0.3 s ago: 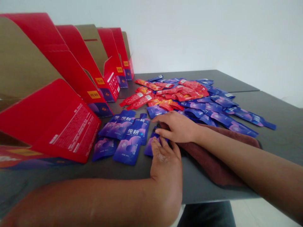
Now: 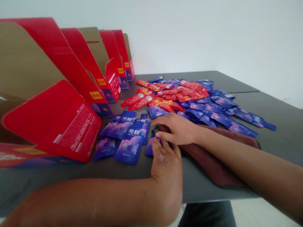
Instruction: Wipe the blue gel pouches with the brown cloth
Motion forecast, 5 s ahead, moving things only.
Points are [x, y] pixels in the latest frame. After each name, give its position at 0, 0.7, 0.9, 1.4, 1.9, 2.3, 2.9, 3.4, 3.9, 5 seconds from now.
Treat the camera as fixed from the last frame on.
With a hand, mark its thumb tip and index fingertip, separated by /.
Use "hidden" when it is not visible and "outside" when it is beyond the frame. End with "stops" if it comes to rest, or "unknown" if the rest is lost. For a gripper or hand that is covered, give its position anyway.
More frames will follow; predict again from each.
right hand: [157, 134]/[151, 126] [156, 137]/[149, 129] [159, 125]/[156, 119] [159, 127]/[154, 121] [158, 130]/[153, 123] [157, 139]/[149, 131] [156, 138]/[149, 130] [157, 136]/[150, 128] [158, 132]/[153, 125] [158, 129]/[154, 122]

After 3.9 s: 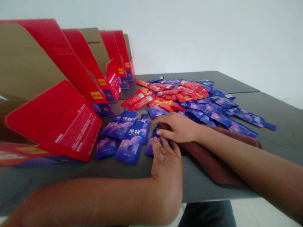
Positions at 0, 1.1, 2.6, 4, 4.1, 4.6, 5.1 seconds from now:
right hand: [159, 132]/[153, 125] [159, 129]/[154, 122] [160, 124]/[157, 118] [158, 139]/[151, 131] [157, 139]/[150, 131] [158, 138]/[151, 130] [159, 130]/[154, 123]

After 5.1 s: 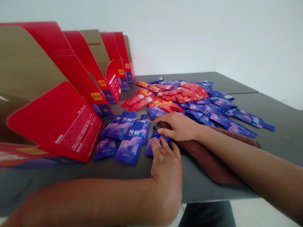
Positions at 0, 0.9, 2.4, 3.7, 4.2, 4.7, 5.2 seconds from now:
right hand: [159, 131]/[154, 123] [158, 129]/[154, 123] [157, 139]/[150, 131] [156, 135]/[151, 128] [156, 138]/[150, 131] [158, 133]/[152, 126] [159, 130]/[154, 122]

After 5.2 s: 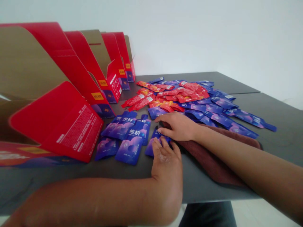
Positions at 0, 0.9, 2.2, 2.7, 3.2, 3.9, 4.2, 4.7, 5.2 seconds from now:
right hand: [159, 130]/[154, 122] [158, 131]/[153, 125] [159, 128]/[156, 121] [158, 132]/[153, 124] [158, 138]/[151, 130] [159, 128]/[155, 121] [157, 137]/[151, 129] [159, 130]/[154, 122] [160, 127]/[157, 120]

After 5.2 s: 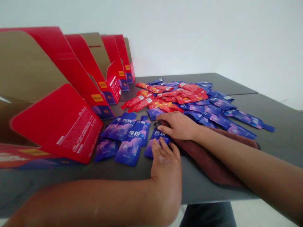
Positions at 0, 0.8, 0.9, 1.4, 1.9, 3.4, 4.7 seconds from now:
right hand: [159, 128]/[156, 121] [157, 139]/[150, 131] [156, 141]/[150, 133] [156, 140]/[150, 131] [158, 134]/[152, 125] [156, 134]/[151, 127] [158, 129]/[154, 122]

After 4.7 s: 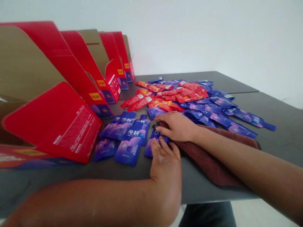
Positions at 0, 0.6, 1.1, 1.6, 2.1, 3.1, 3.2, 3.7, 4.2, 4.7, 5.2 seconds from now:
right hand: [157, 128]/[154, 121] [158, 128]/[154, 121] [156, 132]/[151, 125] [155, 136]/[150, 129] [156, 137]/[150, 130] [159, 127]/[155, 120] [158, 131]/[152, 124] [158, 127]/[156, 120] [158, 130]/[153, 122] [157, 132]/[152, 124] [156, 138]/[149, 130]

